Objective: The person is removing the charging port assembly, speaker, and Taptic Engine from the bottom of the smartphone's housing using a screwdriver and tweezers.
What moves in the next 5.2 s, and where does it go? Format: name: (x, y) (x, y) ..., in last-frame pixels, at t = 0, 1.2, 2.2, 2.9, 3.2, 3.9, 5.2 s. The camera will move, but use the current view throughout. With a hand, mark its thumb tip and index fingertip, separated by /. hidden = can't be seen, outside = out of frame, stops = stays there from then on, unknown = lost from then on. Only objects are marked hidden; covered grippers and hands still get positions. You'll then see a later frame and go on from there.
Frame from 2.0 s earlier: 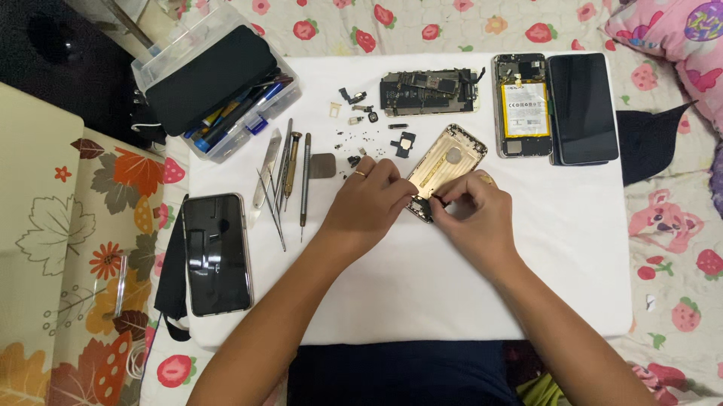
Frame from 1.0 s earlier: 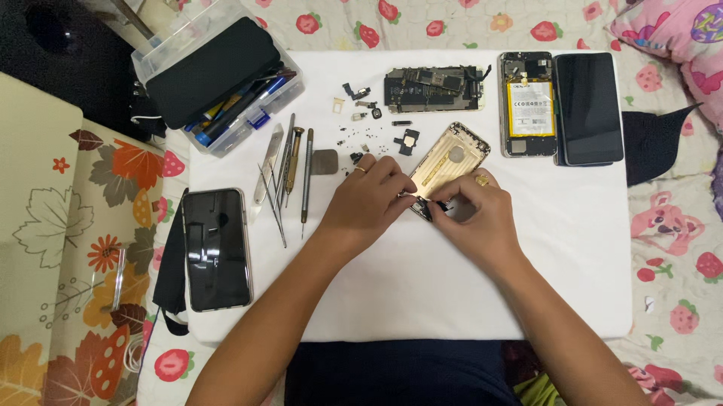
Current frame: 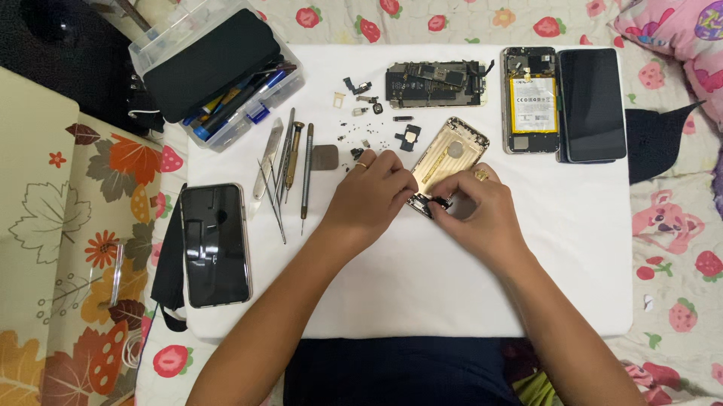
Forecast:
gold phone back housing: (446, 164) (444, 164) (443, 164) (444, 164) (443, 165) (443, 169) (431, 220)
left hand: (408, 196)/(406, 196) (406, 197)/(406, 199) (399, 204)/(399, 202) (393, 203)/(396, 201) (399, 200)/(399, 200) (400, 203)/(403, 195) (405, 189)/(418, 175)
right hand: (432, 210)/(437, 197) (419, 223)/(418, 210) (421, 225)/(423, 210) (422, 222)/(421, 210) (423, 221)/(422, 211) (448, 236)/(417, 184) (441, 193)/(433, 168)

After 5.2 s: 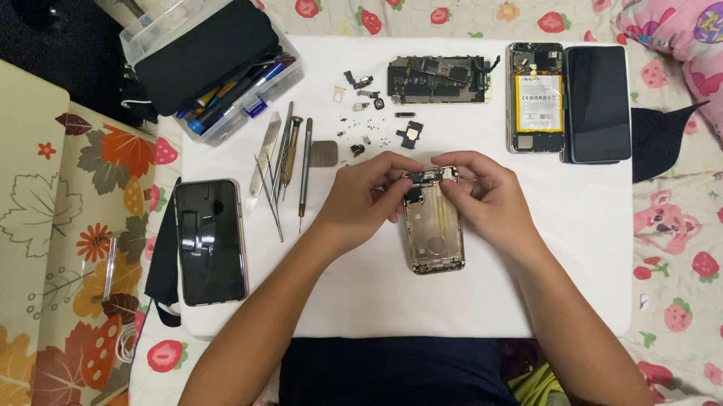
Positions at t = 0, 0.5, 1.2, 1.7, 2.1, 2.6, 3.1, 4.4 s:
left hand: (407, 189)/(420, 175) (405, 189)/(419, 177) (408, 191)/(415, 187) (420, 193)/(418, 187) (417, 190)/(412, 186) (422, 197)/(419, 185) (420, 190)/(417, 189) (421, 190)/(412, 192)
right hand: (443, 192)/(435, 167) (445, 192)/(435, 171) (443, 190)/(431, 173) (433, 202)/(425, 185) (434, 200)/(425, 182) (436, 190)/(425, 173) (436, 201)/(431, 185) (433, 201)/(428, 186)

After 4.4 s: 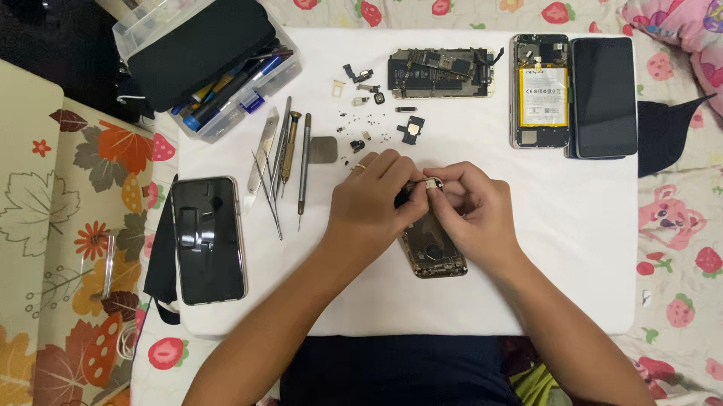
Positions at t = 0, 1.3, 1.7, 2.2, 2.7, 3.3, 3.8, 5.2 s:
gold phone back housing: (429, 229) (429, 226) (426, 227) (441, 202) (440, 214) (444, 209) (441, 214) (432, 209)
left hand: (421, 187)/(412, 189) (422, 190)/(417, 183) (417, 186)/(412, 186) (446, 206)/(449, 186) (442, 207)/(448, 189) (434, 200)/(430, 159) (427, 193)/(425, 183) (411, 177)/(415, 174)
right hand: (434, 198)/(429, 182) (437, 194)/(429, 180) (434, 196)/(429, 182) (461, 189)/(461, 179) (463, 191)/(466, 180) (458, 173)/(454, 152) (440, 187)/(440, 156) (429, 186)/(422, 164)

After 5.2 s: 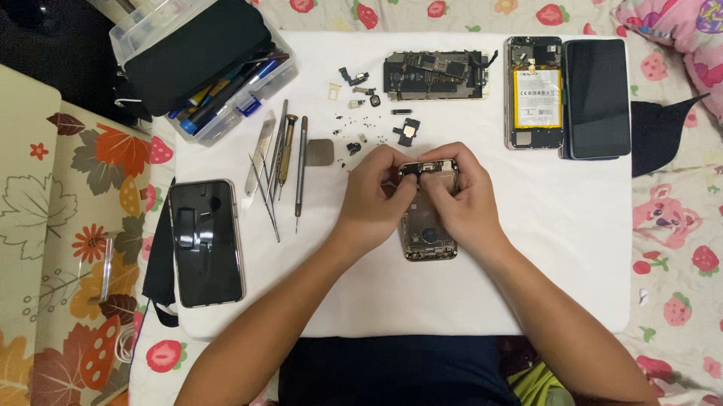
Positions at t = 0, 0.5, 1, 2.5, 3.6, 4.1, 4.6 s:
gold phone back housing: (429, 210) (428, 206) (430, 202) (429, 198) (424, 163) (443, 142) (446, 134)
left hand: (408, 178)/(412, 176) (405, 176)/(408, 182) (407, 177)/(410, 164) (406, 177)/(419, 145) (386, 159)/(381, 134) (404, 178)/(398, 123) (419, 186)/(413, 156)
right hand: (426, 187)/(419, 166) (428, 179)/(421, 163) (433, 178)/(427, 164) (424, 189)/(426, 151) (437, 180)/(444, 136) (470, 150)/(474, 122) (427, 195)/(441, 140)

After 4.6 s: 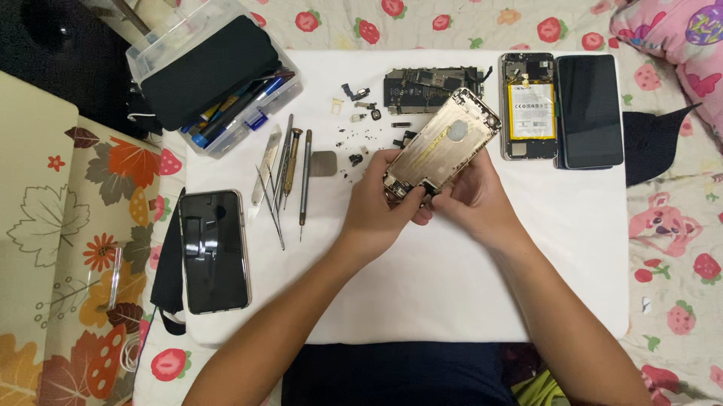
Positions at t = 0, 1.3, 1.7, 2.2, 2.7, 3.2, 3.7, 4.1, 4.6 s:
gold phone back housing: (442, 145) (442, 183) (437, 180) (434, 174) stops
black speaker module with silver plate: (406, 139) (411, 146) (410, 154) (436, 192) (450, 205) (459, 204) (449, 206) stops
left hand: (418, 195)/(412, 167) (396, 148)/(407, 136) (404, 157)/(404, 152) (429, 193)/(433, 189) (447, 202)/(451, 197) (434, 205)/(432, 203) (426, 213)/(431, 209) (442, 214)/(452, 202) (441, 208)/(442, 207)
right hand: (425, 204)/(438, 151) (454, 219)/(453, 172) (451, 245)/(449, 198) (453, 231)/(452, 195) (455, 213)/(458, 200) (462, 212)/(471, 193) (451, 209)/(454, 200) (447, 212)/(455, 204) (451, 224)/(451, 206)

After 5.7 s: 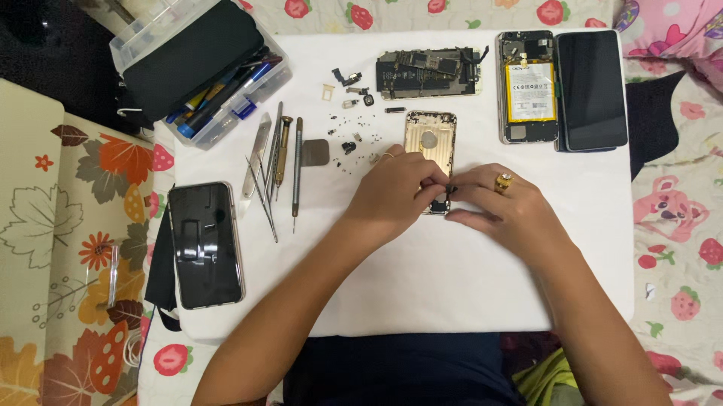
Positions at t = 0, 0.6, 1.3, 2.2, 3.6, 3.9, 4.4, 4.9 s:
left hand: (439, 192)/(439, 193) (438, 191)/(438, 192) (436, 201)/(436, 184) (434, 205)/(434, 191) (403, 202)/(408, 201) (399, 206)/(408, 205) (361, 168)/(359, 171) (285, 157)/(271, 156)
right hand: (445, 217)/(452, 202) (445, 217)/(452, 203) (445, 215)/(454, 200) (445, 217)/(449, 211) (431, 209)/(436, 207) stops

